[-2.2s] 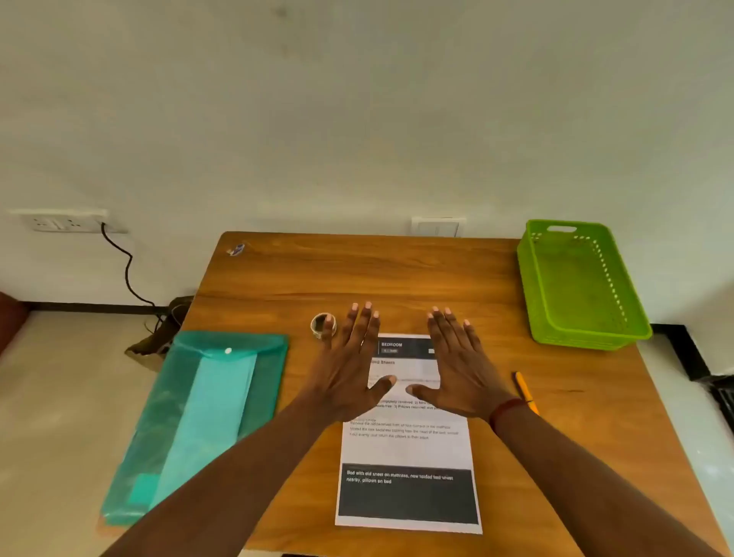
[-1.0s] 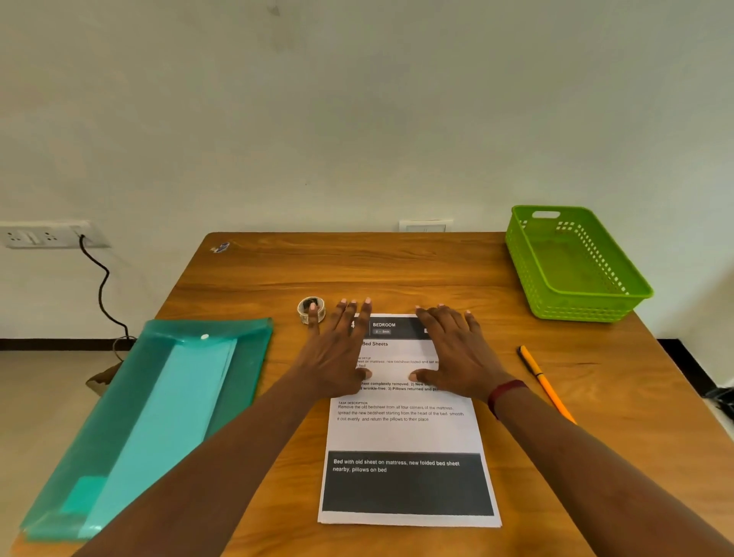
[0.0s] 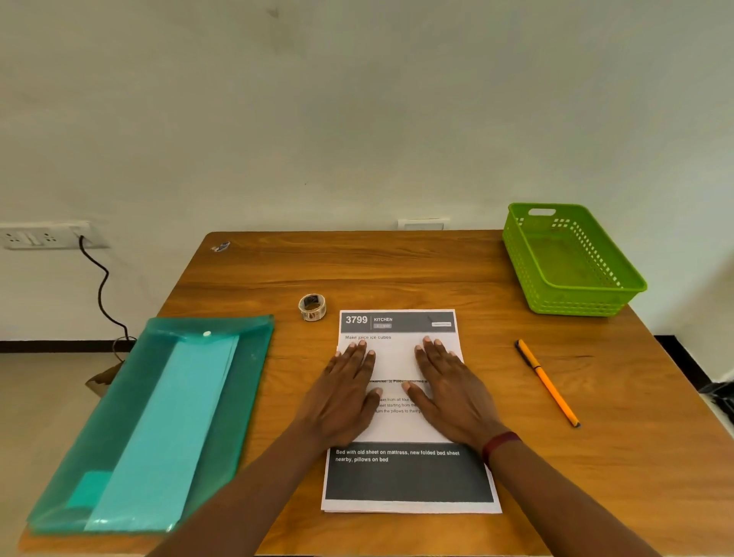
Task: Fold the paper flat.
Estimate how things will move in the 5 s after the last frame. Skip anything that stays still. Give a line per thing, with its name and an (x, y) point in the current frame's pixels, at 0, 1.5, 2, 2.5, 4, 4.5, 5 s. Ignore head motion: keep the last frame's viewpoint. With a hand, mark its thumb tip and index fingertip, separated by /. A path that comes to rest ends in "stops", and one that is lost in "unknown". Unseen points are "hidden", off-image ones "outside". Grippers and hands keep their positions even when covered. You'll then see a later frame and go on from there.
printed paper sheet: (401, 425) (407, 411) (405, 412) (408, 430) (389, 422) (403, 419) (402, 419)
left hand: (380, 386)/(371, 346) (376, 371)/(368, 330) (371, 371)/(364, 339) (364, 399)/(373, 383) (385, 418)/(378, 376) (386, 418)/(371, 371) (387, 420)/(369, 373)
right hand: (408, 381)/(419, 342) (416, 370)/(418, 333) (421, 367)/(423, 340) (438, 401)/(433, 387) (391, 422)/(391, 381) (410, 426)/(431, 374) (412, 428)/(431, 375)

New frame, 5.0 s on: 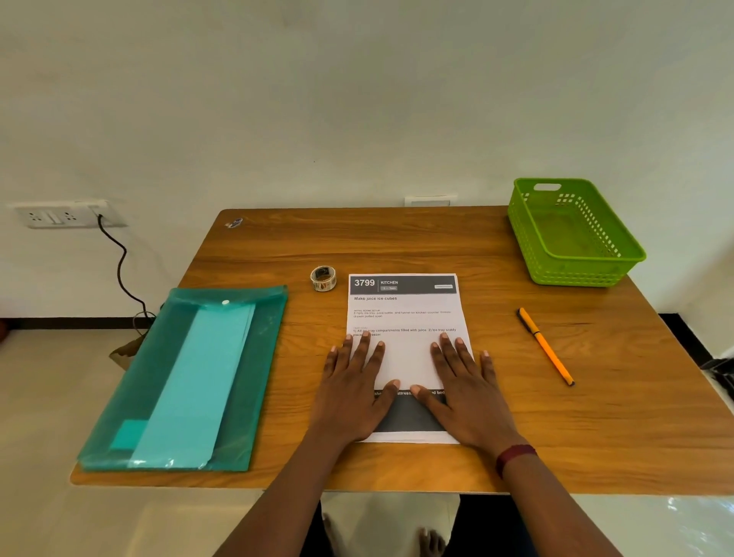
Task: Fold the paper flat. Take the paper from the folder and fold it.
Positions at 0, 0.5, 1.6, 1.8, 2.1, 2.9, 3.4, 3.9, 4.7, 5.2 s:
printed paper sheet: (408, 379) (410, 382) (410, 363) (409, 359) (408, 365) (400, 361) (370, 368) stops
left hand: (395, 378)/(378, 337) (384, 382)/(376, 328) (369, 356)/(377, 349) (370, 375)/(378, 364) (391, 387)/(383, 348) (386, 375)/(364, 334) (311, 339)/(290, 301) (177, 349)/(158, 325) (180, 349)/(157, 337) (180, 349)/(154, 335)
right hand: (417, 385)/(436, 340) (429, 382)/(432, 331) (454, 360)/(437, 353) (449, 383)/(435, 365) (422, 391)/(429, 350) (411, 383)/(424, 341) (320, 345)/(331, 300) (234, 318)/(236, 299) (235, 306)/(240, 305) (232, 294)/(237, 296)

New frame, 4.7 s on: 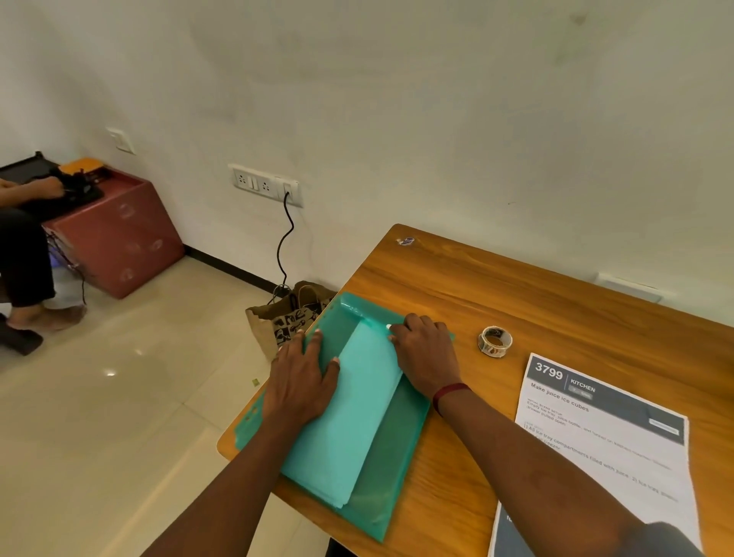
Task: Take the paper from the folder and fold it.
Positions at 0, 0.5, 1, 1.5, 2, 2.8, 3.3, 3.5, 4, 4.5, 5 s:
white paper envelope: (346, 408) (346, 408) (346, 408) (346, 408) (346, 408) (355, 399) (367, 374) (374, 353) (389, 328) (414, 293) (449, 337)
left hand: (335, 357)/(315, 333) (334, 356)/(314, 330) (334, 355)/(315, 330) (331, 354)/(315, 329) (330, 351)/(315, 327) (332, 352)/(316, 325) (333, 354)/(324, 326) (334, 355)/(325, 328) (334, 357)/(328, 331) (338, 347)/(328, 317) (458, 376)/(432, 294)
right hand: (396, 334)/(398, 334) (398, 321)/(399, 322) (399, 324)/(401, 326) (417, 293)/(418, 292) (401, 319)/(399, 320) (401, 327)/(392, 321) (415, 304)/(408, 295) (425, 292)/(413, 281) (435, 262)/(424, 244) (469, 238)/(453, 220) (537, 331)/(544, 323)

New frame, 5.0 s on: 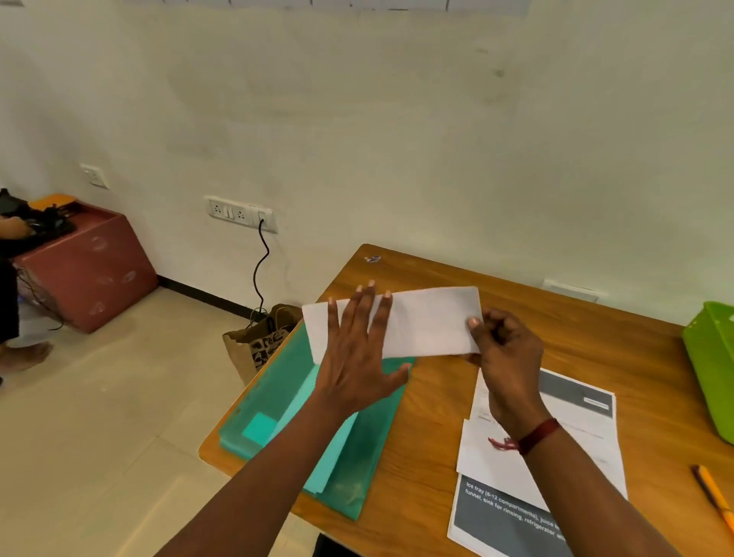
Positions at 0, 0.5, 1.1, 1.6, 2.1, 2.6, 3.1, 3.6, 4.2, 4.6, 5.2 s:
white paper envelope: (396, 324) (485, 415) (508, 423) (520, 406) (513, 400) (510, 392) (492, 385) (479, 387) (485, 390) (477, 388) (442, 375)
left hand: (416, 368)/(390, 297) (489, 460)/(497, 382) (476, 435)/(486, 412) (471, 403)/(503, 379) (510, 450)/(547, 366) (507, 434)/(536, 354) (492, 430)/(516, 352) (477, 429)/(498, 350) (480, 428)/(502, 350) (467, 420)/(488, 361) (440, 408)/(457, 352)
right hand: (478, 323)/(482, 316) (566, 441)/(567, 431) (584, 457)/(605, 444) (588, 461)/(592, 445) (592, 428)/(585, 417) (589, 428)/(582, 413) (562, 412)/(558, 415) (559, 410)/(578, 403) (554, 418)/(551, 395) (542, 419)/(544, 401) (528, 483)/(539, 440)

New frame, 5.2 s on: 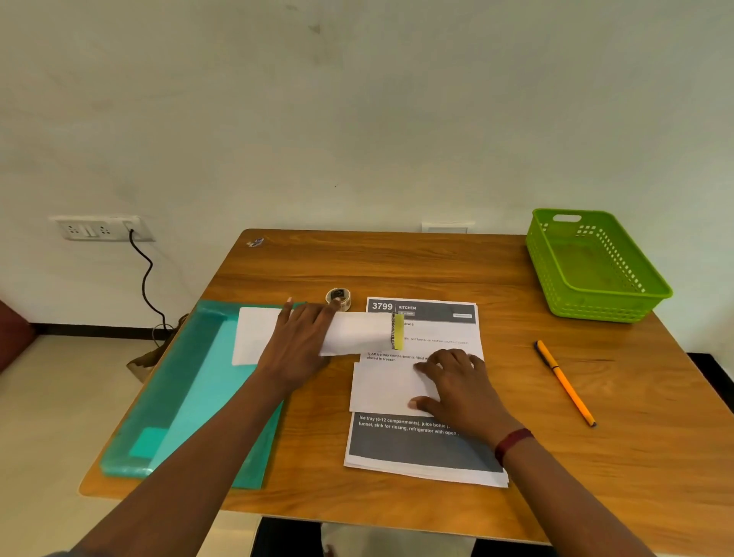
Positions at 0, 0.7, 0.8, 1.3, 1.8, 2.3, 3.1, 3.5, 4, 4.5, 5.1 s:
printed paper sheet: (407, 387) (456, 378) (459, 370) (463, 353) (457, 366) (456, 365) (423, 341) (444, 339) hidden hidden hidden
white paper envelope: (319, 333) (308, 334) (308, 335) (316, 336) (317, 338) (323, 345) (330, 343) (348, 344) (378, 337) (392, 329) (411, 312)
left hand: (331, 363)/(333, 308) (323, 360)/(320, 302) (323, 362)/(322, 303) (328, 361)/(330, 302) (330, 359)/(337, 302) (327, 364)/(346, 306) (349, 367)/(348, 309) (372, 377)/(362, 306) (394, 371)/(389, 297) (425, 356)/(399, 281) (434, 247)/(421, 249)
right hand: (411, 400)/(417, 362) (469, 357)/(465, 349) (478, 352)/(474, 344) (492, 337)/(491, 328) (474, 340)/(466, 333) (458, 338)/(450, 335) (494, 346)/(503, 340) (469, 341)/(472, 336) (489, 329)/(464, 326) (458, 316)/(466, 300) (458, 266)/(483, 234)

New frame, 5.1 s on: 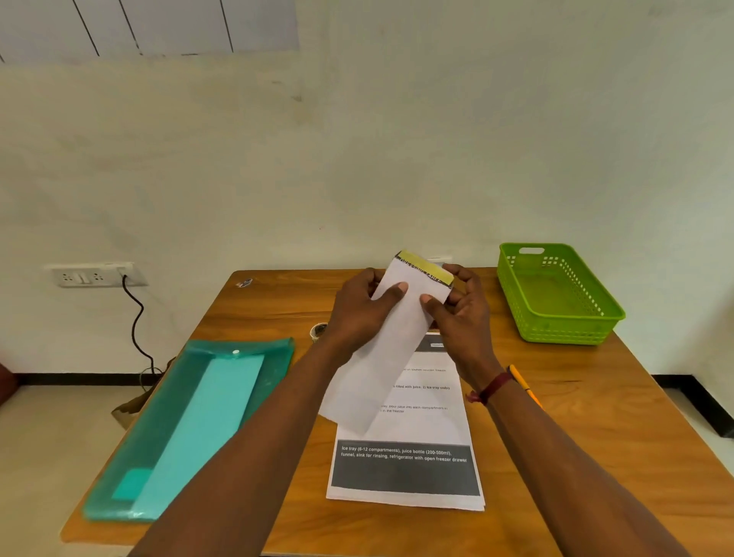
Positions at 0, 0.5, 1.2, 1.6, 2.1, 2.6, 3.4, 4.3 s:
white paper envelope: (384, 341) (389, 350) (397, 351) (394, 352) (393, 335) (411, 348) (394, 391) (389, 393)
left hand: (401, 281)/(391, 283) (385, 275)/(391, 274) (387, 272)/(389, 280) (380, 276)/(381, 278) (356, 271)/(358, 271) (340, 323)/(333, 323) (326, 379)/(320, 376) (368, 396)/(359, 364)
right hand: (424, 297)/(443, 268) (419, 286)/(422, 271) (423, 280)/(434, 259) (429, 289)/(429, 258) (402, 338)/(407, 321) (424, 364)/(411, 347) (387, 415)/(391, 388) (382, 402)/(399, 366)

